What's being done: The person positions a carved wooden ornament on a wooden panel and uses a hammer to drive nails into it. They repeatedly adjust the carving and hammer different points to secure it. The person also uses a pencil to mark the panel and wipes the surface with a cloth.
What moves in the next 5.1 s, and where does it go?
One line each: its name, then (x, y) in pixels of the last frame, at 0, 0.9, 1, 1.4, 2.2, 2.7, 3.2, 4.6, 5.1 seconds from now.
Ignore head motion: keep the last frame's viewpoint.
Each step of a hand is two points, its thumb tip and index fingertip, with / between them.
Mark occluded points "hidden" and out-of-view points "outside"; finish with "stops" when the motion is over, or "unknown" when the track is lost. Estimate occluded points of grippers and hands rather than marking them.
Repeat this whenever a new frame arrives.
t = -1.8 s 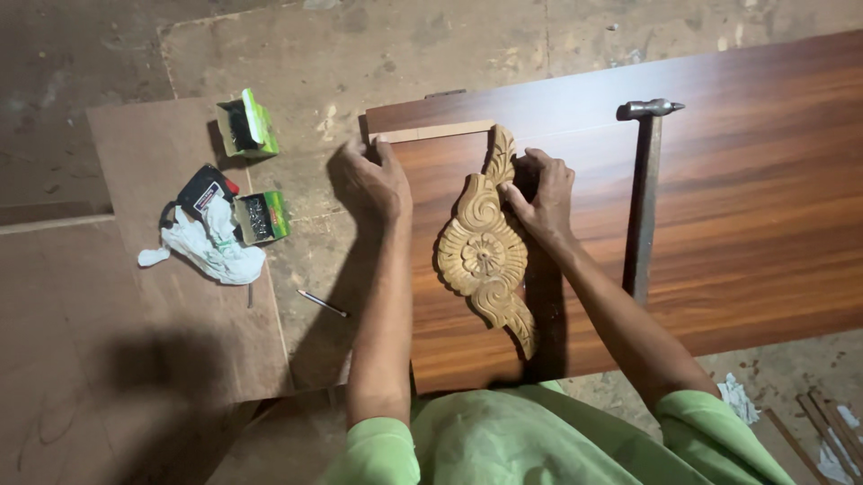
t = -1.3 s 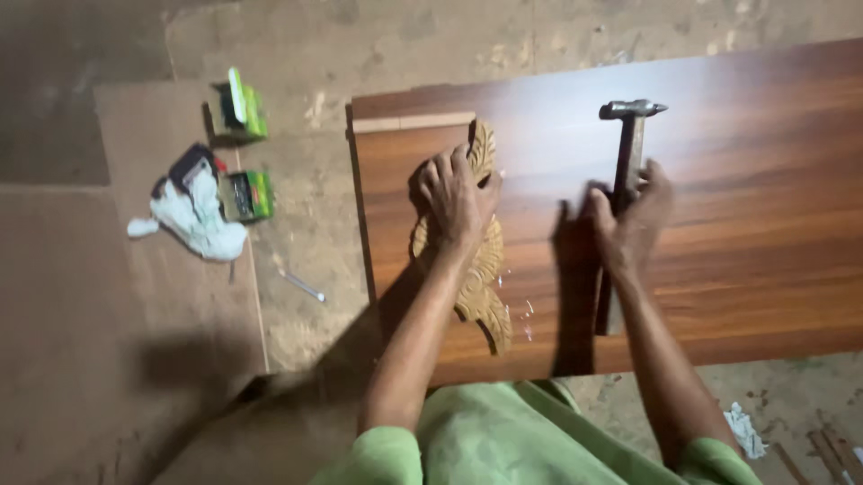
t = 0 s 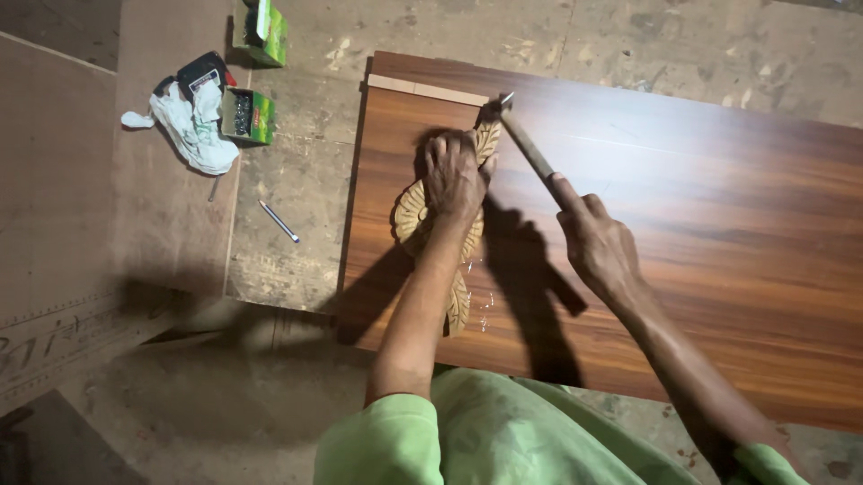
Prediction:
hammer with wooden handle: (556, 186) (624, 172) (574, 179) (572, 181) (581, 185) (581, 185) (581, 185) (581, 185) (583, 192)
left hand: (495, 162)/(469, 137) (496, 157)/(469, 134) (495, 161)/(469, 140) (493, 160)/(468, 138) (392, 79)/(365, 65) (392, 80)/(365, 67) (395, 78)/(356, 60) (390, 74)/(354, 52) (390, 72)/(342, 40)
right hand: (569, 217)/(562, 179) (609, 217)/(608, 205) (580, 221)/(590, 192) (580, 221)/(585, 181) (497, 151)/(519, 127) (498, 154)/(518, 132) (495, 158)/(511, 137) (500, 128)/(515, 108) (569, 187)/(591, 166)

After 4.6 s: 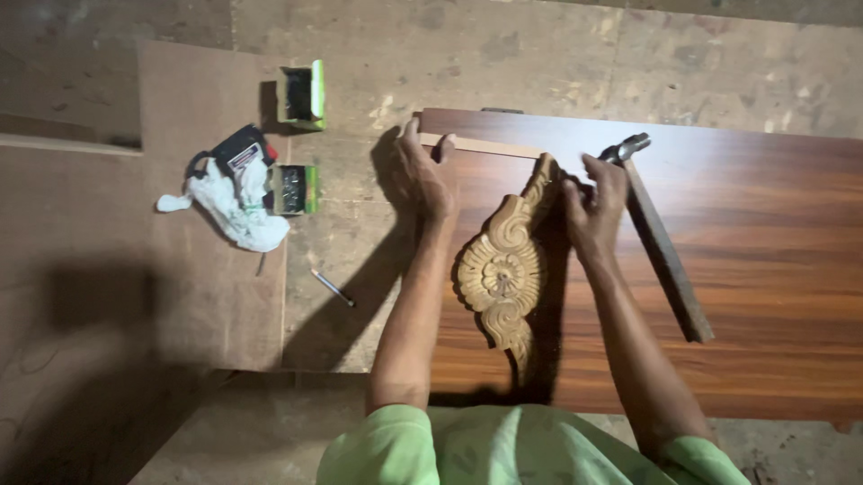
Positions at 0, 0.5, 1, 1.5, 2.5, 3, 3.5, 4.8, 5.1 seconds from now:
hammer with wooden handle: (658, 237) (659, 240) (662, 241) (659, 239) (666, 240) (629, 260) (629, 273) (641, 259) (680, 267)
left hand: (450, 137)/(413, 118) (452, 136)/(410, 115) (452, 142)/(397, 124) (452, 140)/(403, 123) (559, 210)/(527, 174) (556, 210)/(526, 183) (551, 216)/(527, 182) (550, 215)/(518, 181) (471, 159)/(477, 141)
right hand: (568, 182)/(581, 160) (637, 232)/(662, 212) (627, 233)/(651, 212) (593, 228)/(612, 205) (654, 262)/(679, 231) (623, 269)/(621, 236) (620, 269)/(620, 238) (637, 289)/(642, 249) (672, 265)/(686, 240)

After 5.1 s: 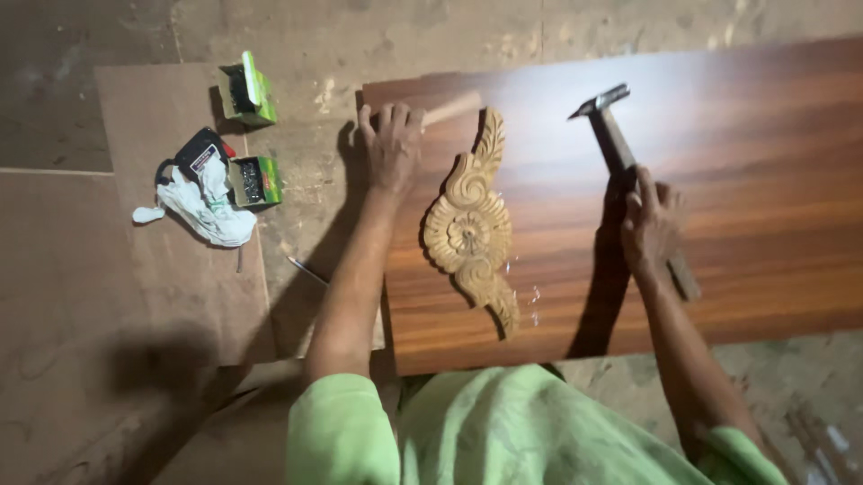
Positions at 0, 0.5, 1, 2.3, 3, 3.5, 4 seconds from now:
hammer with wooden handle: (638, 193) (656, 229) stops
thin pale wooden strip: (429, 117) (441, 316) (477, 394) (503, 370) (505, 368) (558, 131) (485, 69)
left hand: (415, 122)/(418, 104) (422, 321)/(430, 306) (461, 401)/(477, 390) (442, 260)/(448, 245) (405, 162)/(400, 133) (416, 168)/(401, 133) (414, 163)/(399, 130)
right hand: (632, 194)/(640, 165) (602, 277)/(625, 254) (536, 417)/(544, 393) (512, 377)/(510, 368) (510, 377)/(508, 370) (581, 122)/(579, 125) (485, 52)/(484, 65)

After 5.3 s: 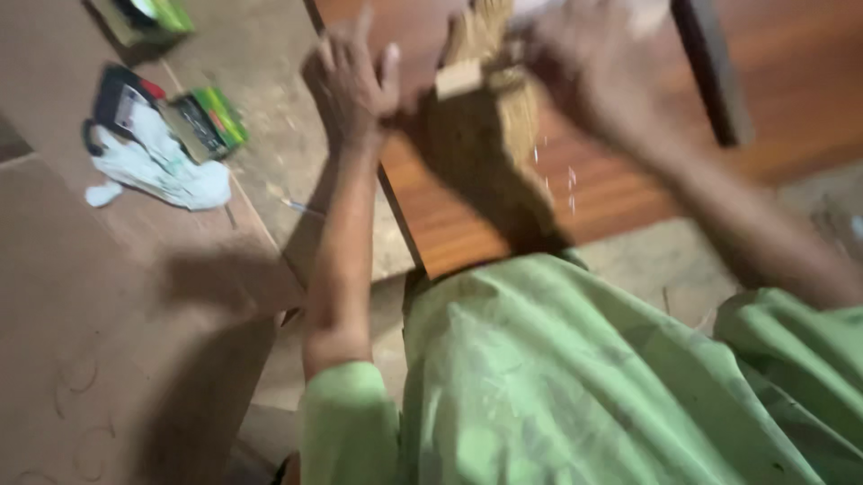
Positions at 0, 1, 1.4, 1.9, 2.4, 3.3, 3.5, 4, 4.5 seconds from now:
thin pale wooden strip: (492, 67) (478, 252) (480, 254) (476, 244) (479, 250) stops
carved wooden floral ornament: (483, 108) (483, 108) (483, 108) (483, 108) (483, 108) (479, 126) (477, 121) (475, 118) (473, 115)
left hand: (395, 42)/(364, 1) (434, 273)/(424, 266) (432, 272)/(416, 263) stops
right hand: (531, 61)/(528, 48) (494, 272)/(476, 262) (514, 275)/(510, 267) (552, 262)/(565, 245) (528, 270)/(528, 251) (546, 258)/(557, 232) (534, 250)/(562, 227) (549, 240)/(563, 214) (533, 239)/(567, 218)

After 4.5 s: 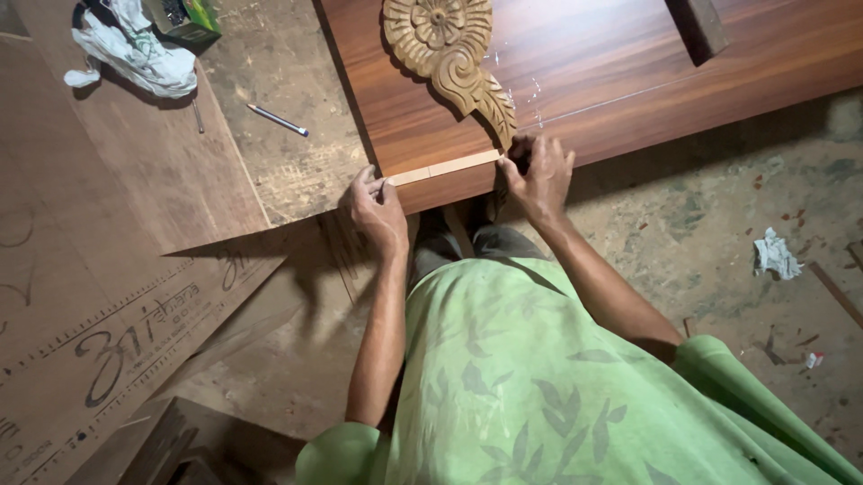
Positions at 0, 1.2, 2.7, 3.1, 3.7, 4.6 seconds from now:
hammer with wooden handle: (694, 16) (694, 16) (694, 16) (637, 111) (576, 213) (674, 240)
left hand: (388, 182)/(371, 166) (386, 182)/(365, 168) (505, 101)/(503, 84) (500, 94)/(499, 82) stops
right hand: (502, 160)/(536, 135) (502, 159)/(531, 132) (531, 124)/(548, 112) unknown

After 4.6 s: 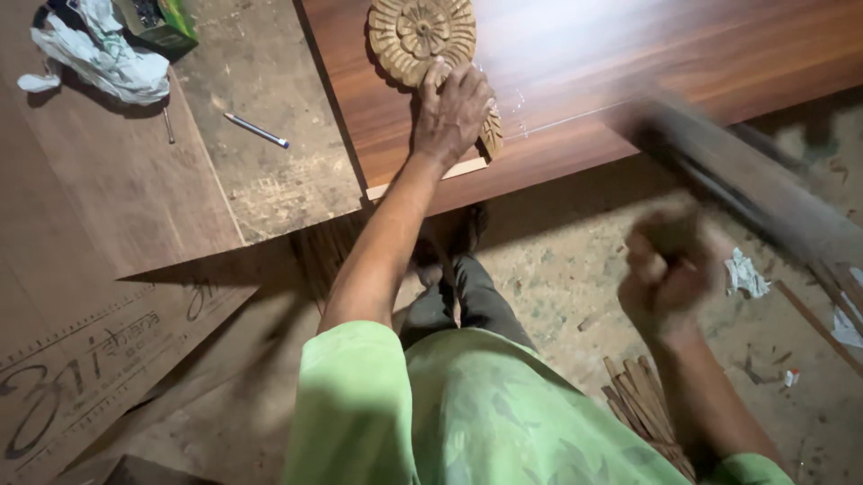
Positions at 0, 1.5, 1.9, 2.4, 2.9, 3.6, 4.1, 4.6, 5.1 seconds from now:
hammer with wooden handle: (688, 222) (553, 213) (601, 85) stops
thin pale wooden strip: (429, 178) (429, 178) (428, 167) (422, 176) (425, 184) (428, 184) (414, 183) outside outside
left hand: (482, 101)/(482, 89) (483, 103)/(482, 91) (409, 121)/(411, 107) (375, 186)/(359, 182) (380, 193)/(363, 183) (382, 195)/(352, 185) (367, 193)/(334, 183) outside outside
right hand: (609, 218)/(611, 207) (554, 230)/(550, 191) (593, 112)/(610, 79) (465, 179)/(448, 156) (449, 191)/(429, 169) (498, 196)/(488, 167) (450, 172)/(421, 143) outside outside

